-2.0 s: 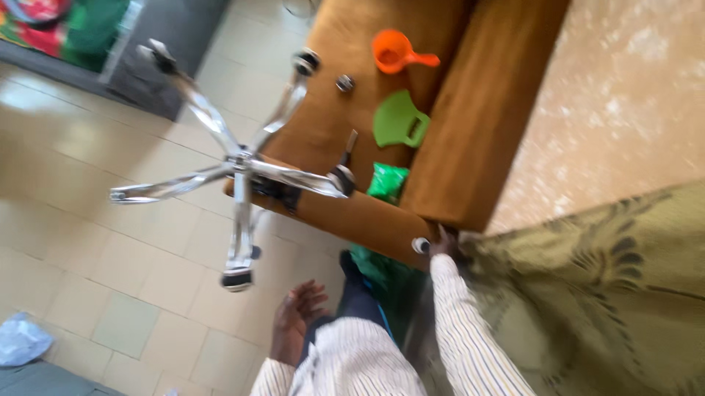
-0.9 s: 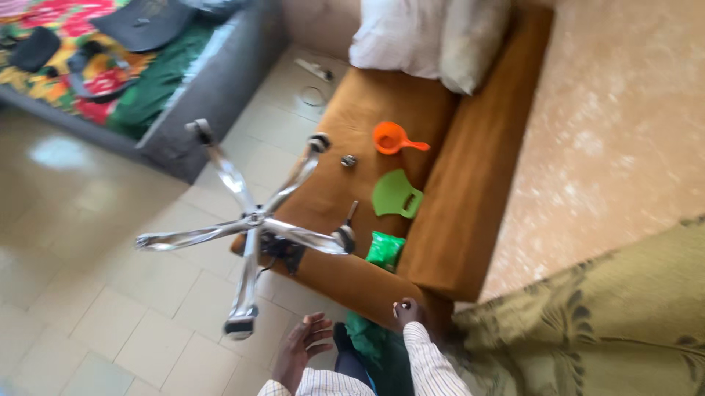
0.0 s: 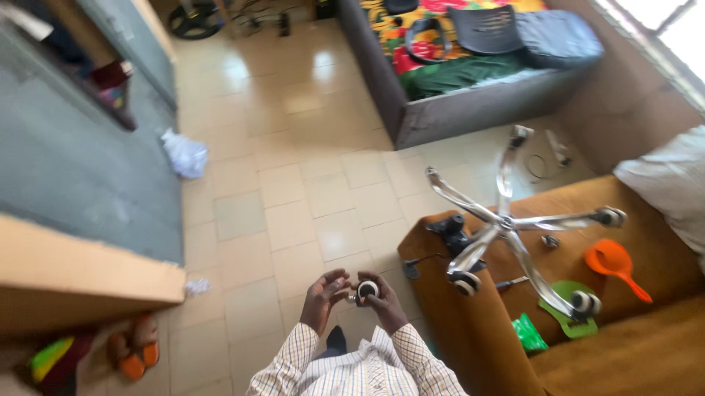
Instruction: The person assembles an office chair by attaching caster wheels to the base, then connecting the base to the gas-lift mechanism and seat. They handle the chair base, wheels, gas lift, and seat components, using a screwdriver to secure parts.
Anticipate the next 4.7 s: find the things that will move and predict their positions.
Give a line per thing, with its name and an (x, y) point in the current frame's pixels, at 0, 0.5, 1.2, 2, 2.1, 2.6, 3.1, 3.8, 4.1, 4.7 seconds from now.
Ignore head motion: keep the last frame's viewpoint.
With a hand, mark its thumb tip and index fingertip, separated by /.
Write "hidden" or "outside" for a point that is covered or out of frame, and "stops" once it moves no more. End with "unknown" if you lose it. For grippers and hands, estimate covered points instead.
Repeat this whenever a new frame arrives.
black and white caster wheel: (366, 291) (326, 275) (362, 260) (382, 199) (387, 188) (417, 165) (464, 150) (496, 159) (478, 135) (440, 97)
left hand: (339, 281)/(343, 272) (325, 291)/(320, 275) (343, 260)/(343, 257) (349, 222)/(357, 233) (354, 208)/(359, 223) (398, 185)/(390, 201) (430, 178)/(433, 191) (450, 188)/(451, 198) (441, 167)/(444, 170) (421, 141)/(426, 143)
right hand: (361, 297)/(360, 274) (337, 258)/(328, 258) (370, 262)/(360, 253) (379, 238)/(385, 213) (378, 233)/(383, 213) (401, 205)/(406, 212) (450, 194)/(445, 201) (469, 191)/(468, 192) (464, 175)/(452, 178) (426, 146)/(439, 148)

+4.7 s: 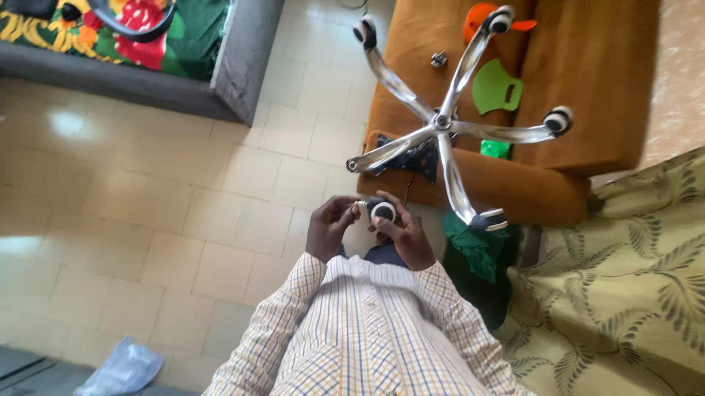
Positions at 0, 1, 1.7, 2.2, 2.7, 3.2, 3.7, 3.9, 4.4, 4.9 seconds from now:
black and white caster wheel: (380, 211) (440, 190) (356, 140) (267, 77) (227, 47) (226, 52) (263, 82) (272, 89) (223, 43) (252, 58)
chrome five-legged chair base: (442, 122) (442, 122) (445, 133) (446, 140) stops
left hand: (355, 206)/(358, 198) (342, 191)/(348, 187) (338, 170)/(353, 171) (341, 176)/(349, 173) (346, 180)/(356, 180) (349, 184)/(359, 183) (347, 182)/(356, 182) (346, 182)/(353, 183) (344, 180)/(354, 177) (342, 175)/(352, 167)
right hand: (377, 216)/(378, 191) (413, 177)/(394, 176) (374, 172)/(374, 169) (352, 168)/(362, 167) (342, 186)/(353, 162) (348, 192)/(347, 166) (339, 185)/(353, 170) (335, 182)/(353, 168) (329, 187)/(347, 158) (346, 173)/(372, 184)

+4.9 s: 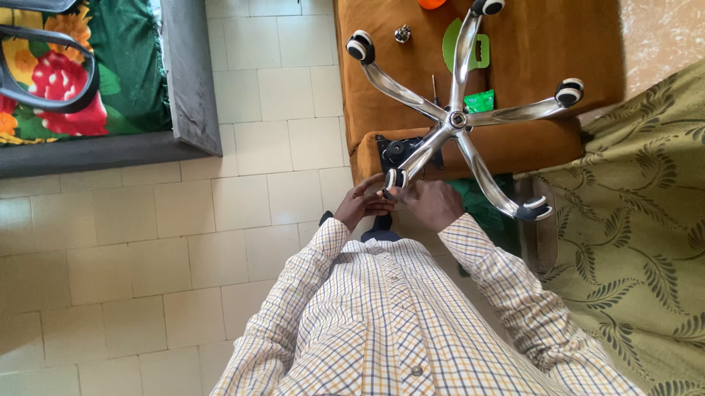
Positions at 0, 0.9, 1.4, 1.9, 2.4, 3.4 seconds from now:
black and white caster wheel: (395, 180) (360, 183) (306, 185) stops
left hand: (378, 193)/(381, 180) (378, 195)/(386, 192) (349, 209)/(355, 200) (328, 229)/(333, 221) (350, 239)/(356, 232) (266, 222)/(292, 219)
right hand: (392, 195)/(415, 195) (389, 199)/(394, 195) (411, 207)/(413, 203) (421, 224)/(420, 219) (433, 224)/(415, 232) (348, 221)/(334, 231)

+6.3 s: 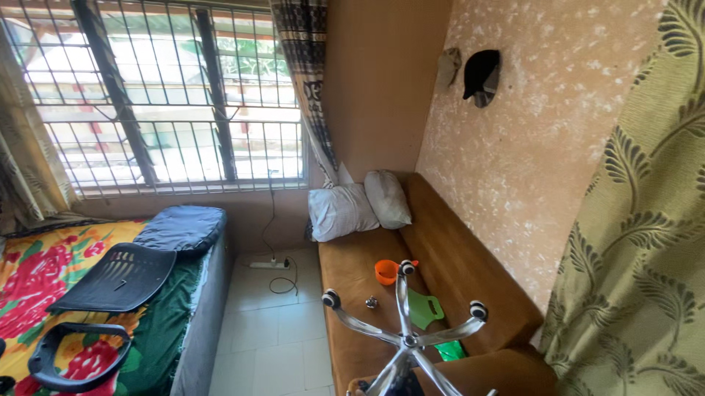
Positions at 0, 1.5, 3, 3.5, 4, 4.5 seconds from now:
black and white caster wheel: hidden (414, 365) outside outside outside outside
chrome five-legged chair base: (409, 341) (409, 341) (438, 345) (435, 342) (446, 351) (453, 352)
left hand: (349, 373)/(353, 357) (394, 351)/(400, 348) outside outside outside outside

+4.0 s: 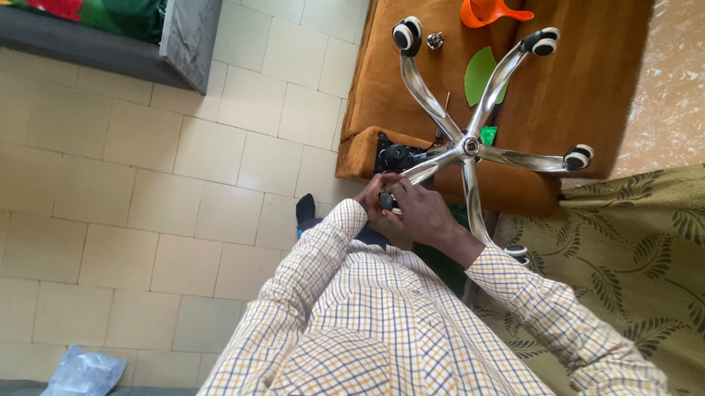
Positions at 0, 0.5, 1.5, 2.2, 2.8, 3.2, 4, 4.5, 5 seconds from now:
black and white caster wheel: (389, 200) (389, 198) (396, 195) (401, 199) (407, 203) (407, 203) (398, 184) (401, 183) (400, 193)
left hand: (398, 192)/(403, 178) (397, 221)/(397, 188) (402, 200)/(399, 183) (398, 199)/(402, 192) (403, 170)/(414, 179) (382, 156)/(413, 165) (358, 162)/(402, 169) stops
right hand: (388, 213)/(394, 188) (385, 216)/(391, 196) (385, 202)/(401, 194) (387, 208)/(402, 196) (408, 229)/(430, 192) (392, 242)/(397, 223) (401, 215)/(393, 205) (409, 213)/(393, 189) (412, 207)/(398, 179)

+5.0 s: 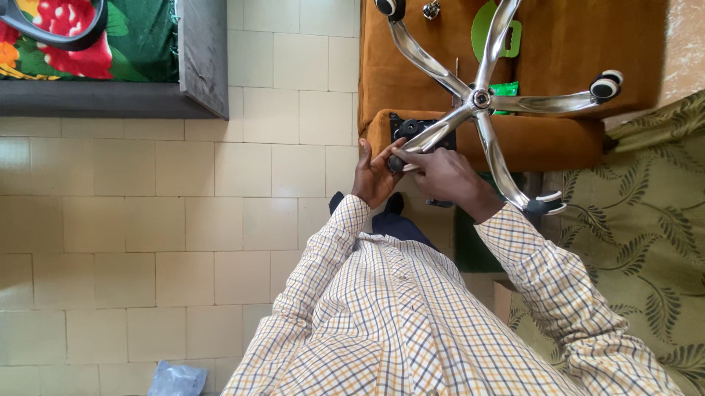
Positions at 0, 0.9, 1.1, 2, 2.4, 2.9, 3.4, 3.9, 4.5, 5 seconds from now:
black and white caster wheel: (400, 164) (409, 169) (418, 170) (418, 170) (418, 170) (418, 170) (418, 170) (418, 170) (418, 170) hidden
left hand: (358, 141)/(405, 142) (349, 131)/(388, 126) (319, 116)/(358, 99) (256, 84)/(306, 48) (211, 71)/(247, 51) (207, 68)/(251, 50) (232, 71)/(279, 45) (406, 33)/(406, 27) (392, 73)/(390, 70) (389, 106)/(386, 104)
right hand: (417, 176)/(399, 152) (415, 180)/(406, 158) (387, 200)/(381, 190) (320, 213)/(314, 214) (347, 190)/(344, 182) (336, 196)/(333, 186) (337, 198)/(339, 188) (357, 175)/(365, 155) (322, 183)/(321, 177) (302, 159)/(321, 153)

